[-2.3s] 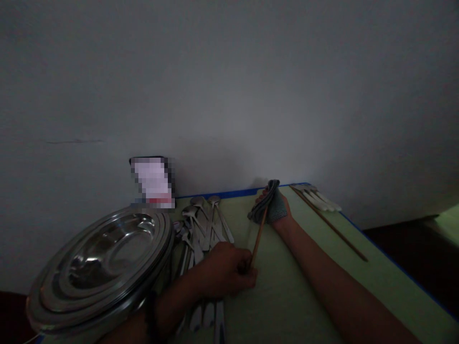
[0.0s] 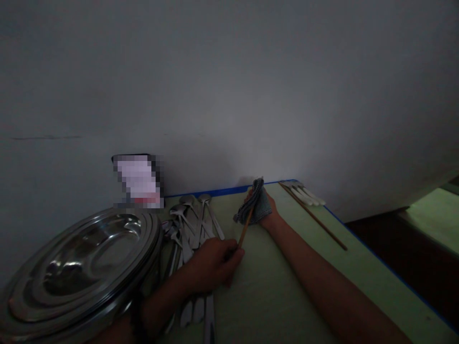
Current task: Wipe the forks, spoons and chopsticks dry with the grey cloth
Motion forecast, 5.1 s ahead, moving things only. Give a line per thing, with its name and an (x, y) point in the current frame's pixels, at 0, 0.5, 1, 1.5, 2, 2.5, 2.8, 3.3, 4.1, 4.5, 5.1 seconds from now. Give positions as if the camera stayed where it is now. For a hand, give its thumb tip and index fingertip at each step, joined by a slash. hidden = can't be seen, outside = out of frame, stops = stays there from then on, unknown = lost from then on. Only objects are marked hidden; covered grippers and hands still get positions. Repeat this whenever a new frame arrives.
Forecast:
left hand: (243, 251)/(233, 269) (240, 239)/(234, 255) (238, 235)/(234, 253) (241, 243)/(231, 267) (237, 237)/(233, 260) (237, 237)/(229, 262) (235, 236)/(231, 254) (229, 230)/(227, 228) (229, 227)/(226, 229) (229, 226)/(226, 228) (231, 226)/(231, 231)
right hand: (257, 181)/(254, 189) (252, 182)/(240, 189) (240, 195)/(236, 197) (239, 209)/(235, 204) (241, 201)/(238, 198) (240, 223)/(234, 216) (240, 220)/(233, 210) (241, 211)/(237, 206) (238, 213)/(235, 207) (237, 217)/(233, 213) (236, 219)/(231, 214)

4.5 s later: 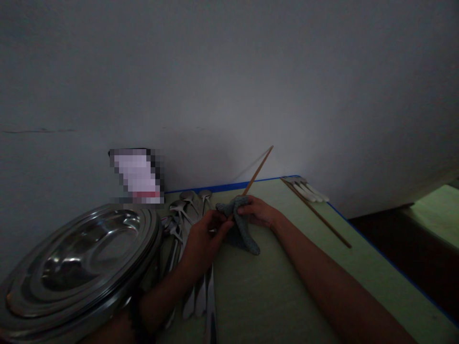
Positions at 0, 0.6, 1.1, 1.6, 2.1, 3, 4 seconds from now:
left hand: (230, 222)/(227, 224) (232, 223)/(232, 228) (235, 242)/(229, 260) (237, 235)/(230, 254) (239, 241)/(230, 258) (238, 249)/(229, 262) (233, 234)/(225, 250)
right hand: (238, 213)/(234, 209) (237, 215)/(232, 210) (240, 200)/(237, 201) (238, 187)/(235, 191) (239, 186)/(234, 189) (242, 182)/(239, 186) unknown

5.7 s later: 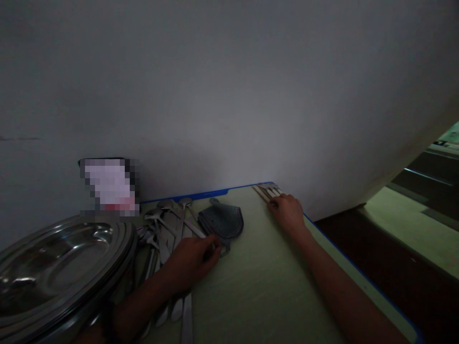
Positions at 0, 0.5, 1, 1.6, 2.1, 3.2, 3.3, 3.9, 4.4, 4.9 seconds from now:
left hand: (218, 250)/(218, 253) (215, 250)/(218, 251) (202, 237)/(200, 219) (202, 237)/(204, 223) (201, 238)/(205, 226) (206, 316)/(198, 259) (205, 308)/(197, 258) (207, 280)/(199, 253) (209, 277)/(200, 248) (205, 260)/(203, 239)
right hand: (270, 205)/(271, 204) (259, 205)/(256, 203) (235, 226)/(230, 209) (232, 212)/(230, 204) (228, 214)/(225, 206) (230, 214)/(227, 207) (230, 214)/(227, 206) (230, 213)/(227, 206) (230, 213)/(227, 206) (233, 204)/(231, 204)

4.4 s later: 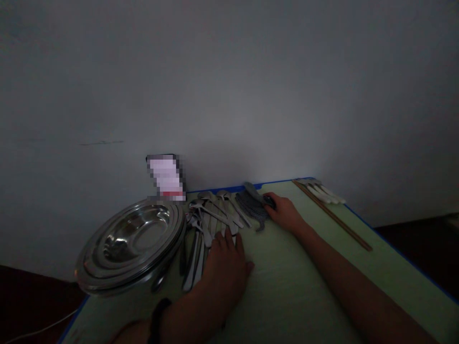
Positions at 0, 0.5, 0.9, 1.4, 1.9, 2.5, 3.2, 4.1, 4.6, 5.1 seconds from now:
left hand: (247, 263)/(238, 235) (244, 246)/(241, 228) (245, 233)/(241, 224) (248, 228)/(241, 217) (241, 223)/(230, 214) (224, 223)/(225, 209) (230, 216)/(234, 211) (243, 221)/(248, 217) (242, 212)/(241, 207) (250, 216)/(251, 214)
right hand: (266, 206)/(262, 198) (268, 197)/(266, 196) (268, 197)/(265, 196) (268, 198)/(265, 198) (266, 200)/(264, 199) (266, 200)/(264, 200) (280, 188)/(274, 188) unknown

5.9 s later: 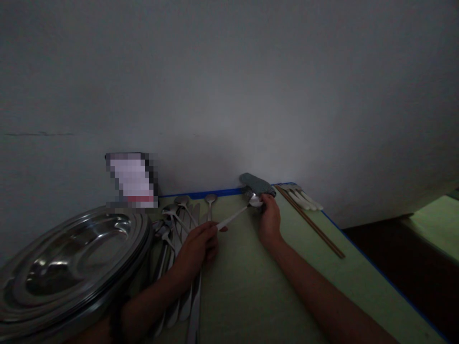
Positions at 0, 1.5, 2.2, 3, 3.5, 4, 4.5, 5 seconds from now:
left hand: (220, 228)/(224, 232) (214, 234)/(212, 241) (214, 235)/(215, 248) (231, 247)/(229, 259) (234, 254)/(233, 269) (233, 248)/(241, 246) (232, 243)/(239, 242) (234, 248)/(239, 248)
right hand: (265, 197)/(259, 199) (245, 211)/(243, 196) (255, 198)/(254, 200) (261, 194)/(258, 194) (248, 209)/(247, 200) (262, 190)/(246, 198) (261, 195)/(251, 194) (248, 202)/(247, 198)

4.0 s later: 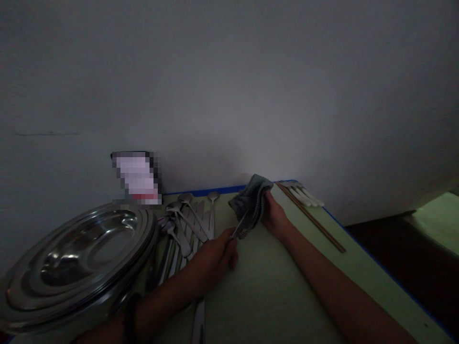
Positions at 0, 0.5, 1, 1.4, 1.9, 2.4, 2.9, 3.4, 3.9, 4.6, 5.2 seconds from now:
left hand: (236, 242)/(243, 240) (235, 237)/(242, 237) (237, 242)/(242, 243) (237, 242)/(239, 248) (237, 243)/(240, 247) (240, 244)/(242, 249) (229, 227)/(233, 240) (235, 234)/(233, 245) (235, 234)/(234, 246) (232, 231)/(227, 247) (235, 235)/(233, 249)
right hand: (264, 187)/(248, 195) (262, 191)/(253, 191) (250, 198)/(249, 195) (252, 194)/(247, 196) (251, 199)/(250, 194) (259, 193)/(249, 195) (255, 203)/(255, 199) (251, 204)/(251, 197) (251, 198)/(248, 194) (268, 193)/(263, 195) (249, 201)/(248, 191)

